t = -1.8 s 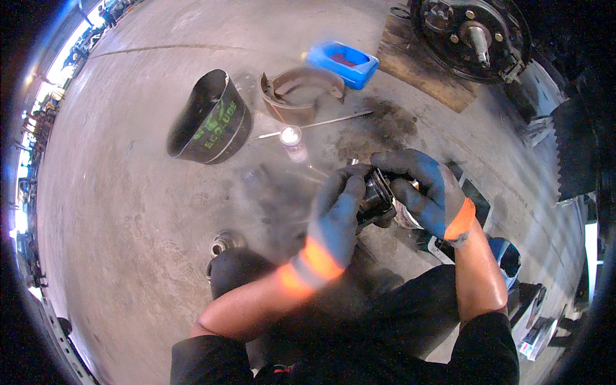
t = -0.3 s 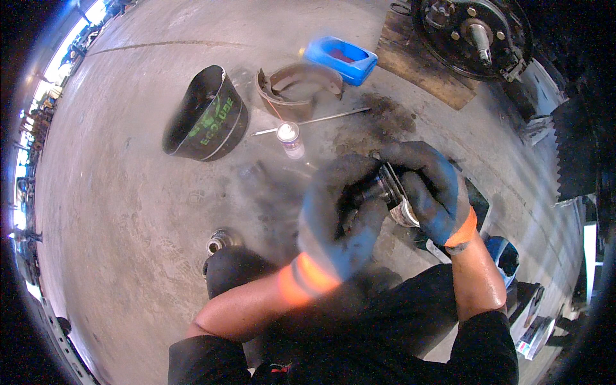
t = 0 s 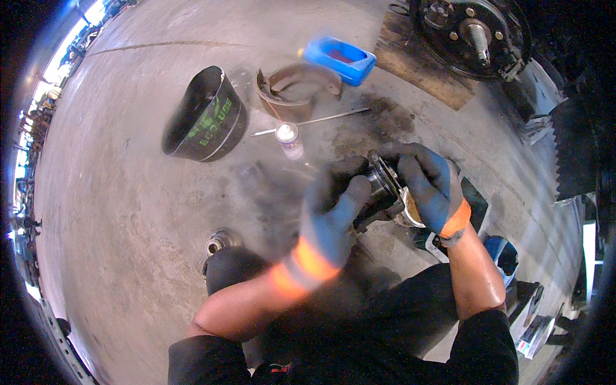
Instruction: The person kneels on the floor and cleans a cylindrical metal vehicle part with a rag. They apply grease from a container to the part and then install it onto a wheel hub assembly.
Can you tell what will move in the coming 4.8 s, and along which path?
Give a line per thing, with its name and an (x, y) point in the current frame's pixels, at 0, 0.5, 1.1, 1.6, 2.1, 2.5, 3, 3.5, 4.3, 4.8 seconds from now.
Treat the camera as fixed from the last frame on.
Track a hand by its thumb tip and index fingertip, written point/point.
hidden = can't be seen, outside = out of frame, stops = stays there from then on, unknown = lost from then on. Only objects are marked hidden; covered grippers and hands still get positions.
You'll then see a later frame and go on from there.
metal brake wheel cylinder: (377, 189) (365, 187) (363, 190) (382, 172) (377, 182) (362, 190) (370, 190) (379, 164) stops
left hand: (375, 193)/(369, 164) (351, 176)/(370, 165) (327, 158)/(379, 164) (367, 185)/(365, 179) (363, 179)/(357, 183) (313, 165)/(327, 170) (333, 173)/(329, 149) (367, 170)/(371, 148) (359, 160)/(369, 156) (366, 171)/(372, 165)
right hand: (402, 166)/(385, 153) (392, 181)/(379, 161) (373, 210)/(369, 163) (380, 178)/(384, 143) (364, 190)/(364, 168) (350, 202)/(347, 185) (358, 212)/(346, 195) (369, 183)/(362, 160) (379, 170)/(361, 150) (383, 167)/(370, 153)

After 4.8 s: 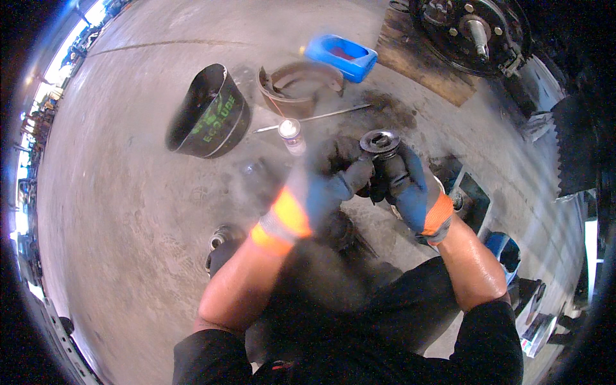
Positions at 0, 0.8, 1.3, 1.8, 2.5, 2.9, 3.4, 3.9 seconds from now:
metal brake wheel cylinder: (377, 156) (374, 150) (368, 154) (367, 157) (371, 168) (358, 169) (358, 177) (355, 181)
left hand: (365, 163)/(370, 158) (364, 161)/(364, 151) (345, 144)/(355, 140) (343, 148)/(356, 138) (357, 145)/(374, 152) (334, 132)/(364, 152) (356, 159)/(367, 154) (368, 180)/(366, 158)
right hand: (381, 159)/(369, 146) (383, 161)/(378, 139) (368, 171)/(375, 133) (377, 156)/(373, 131) (384, 140)/(380, 116) (377, 159)/(368, 150) (364, 185)/(371, 175) (371, 187)/(371, 175)

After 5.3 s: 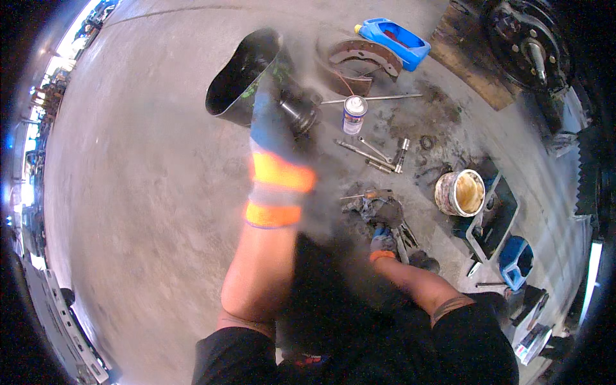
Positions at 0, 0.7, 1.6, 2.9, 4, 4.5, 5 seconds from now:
metal brake wheel cylinder: (296, 108) (291, 94) (361, 98) (367, 98) (344, 130) (362, 109) (375, 124)
ball-peen hammer: (385, 231) (409, 220) (512, 181) (515, 178) (368, 226) (399, 279) (399, 279)
left hand: (268, 76)/(286, 76) (253, 66)/(276, 77) (339, 63)/(349, 70) (344, 60)/(363, 67) (315, 97)/(341, 90) (336, 102)/(332, 83) (321, 88)/(331, 79)
right hand: (369, 260)/(371, 250) (399, 244)/(395, 231) (467, 224)/(453, 211) (501, 230)/(469, 217) (366, 239)/(367, 232) (367, 132)/(372, 87) (374, 165)/(382, 86)

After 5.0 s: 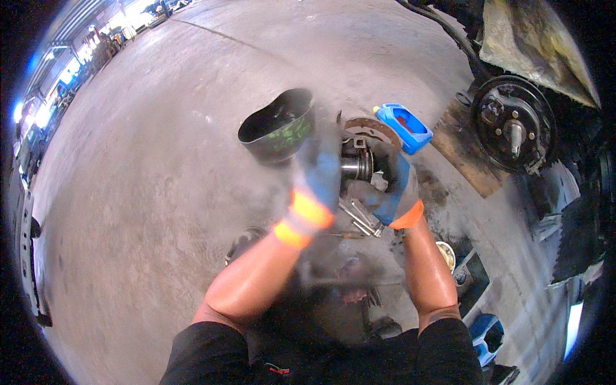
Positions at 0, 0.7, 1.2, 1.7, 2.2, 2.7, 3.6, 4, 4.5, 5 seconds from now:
metal brake wheel cylinder: (356, 165) (358, 173) (358, 180) (357, 184) (353, 181) (354, 182) (350, 181) (345, 176) (335, 162) (333, 165)
left hand: (329, 134)/(337, 132) (330, 154)/(338, 146) (330, 154)/(337, 156) (350, 168)/(335, 148) (336, 157)/(336, 149) (326, 153)/(332, 163) (322, 155)/(330, 158) (322, 151)/(330, 146) (326, 156)/(310, 136) (316, 149)/(319, 132)
right hand: (349, 189)/(366, 143) (357, 201)/(363, 144) (365, 211)/(365, 150) (354, 210)/(371, 157) (352, 215)/(371, 157) (361, 212)/(362, 149) (356, 215)/(359, 148) (341, 208)/(345, 148) (328, 188)/(345, 149) (324, 186)/(342, 158)

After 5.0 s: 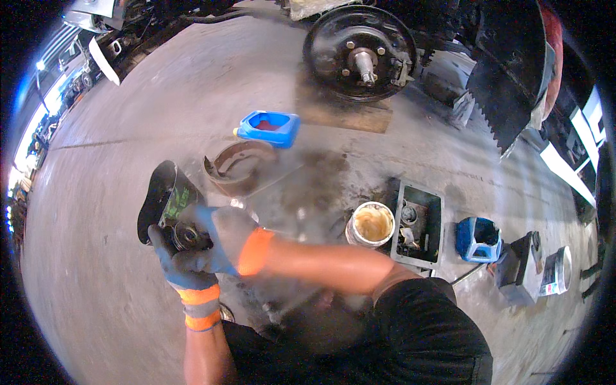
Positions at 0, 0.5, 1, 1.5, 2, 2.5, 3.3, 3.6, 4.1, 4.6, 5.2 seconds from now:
metal brake wheel cylinder: (187, 236) (184, 238) (183, 238) (185, 236) (184, 229) (192, 204) (182, 210) stops
left hand: (165, 235)/(163, 214) (156, 235)/(165, 212) (157, 237)/(164, 216) (165, 232)/(163, 218) (152, 224)/(174, 208) (181, 220)/(177, 209) (172, 214)/(175, 198) (173, 215)/(168, 192) (171, 213)/(168, 194) (172, 217)/(167, 194) (173, 219)/(161, 196)
right hand: (187, 262)/(188, 226) (184, 262)/(177, 227) (184, 265)/(181, 230) (186, 261)/(186, 229) (182, 246)/(183, 219) (191, 224)/(198, 189) (204, 219)/(196, 186) (200, 219)/(192, 181) stops

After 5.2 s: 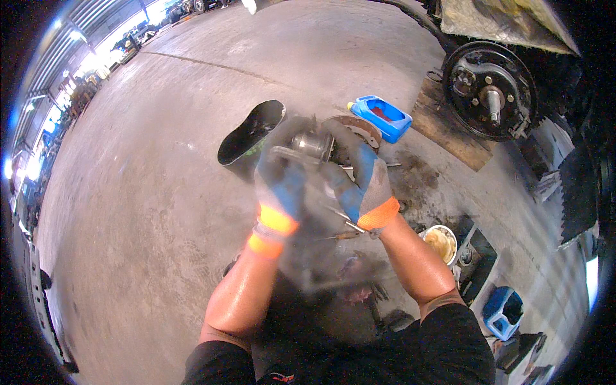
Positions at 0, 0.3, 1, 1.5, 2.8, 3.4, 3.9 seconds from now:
metal brake wheel cylinder: (310, 147) (307, 151) (313, 165) (317, 168) (318, 168) (313, 165) (314, 157)
left hand: (301, 151)/(297, 125) (299, 149)/(295, 126) (302, 181)/(288, 133) (315, 194)/(289, 132) (320, 193)/(287, 132) (310, 176)/(292, 136) (317, 179)/(308, 144)
right hand: (326, 167)/(335, 127) (326, 168)/(334, 128) (322, 193)/(353, 130) (323, 200)/(355, 136) (324, 197)/(343, 140) (323, 190)/(337, 138) (324, 176)/(332, 132)

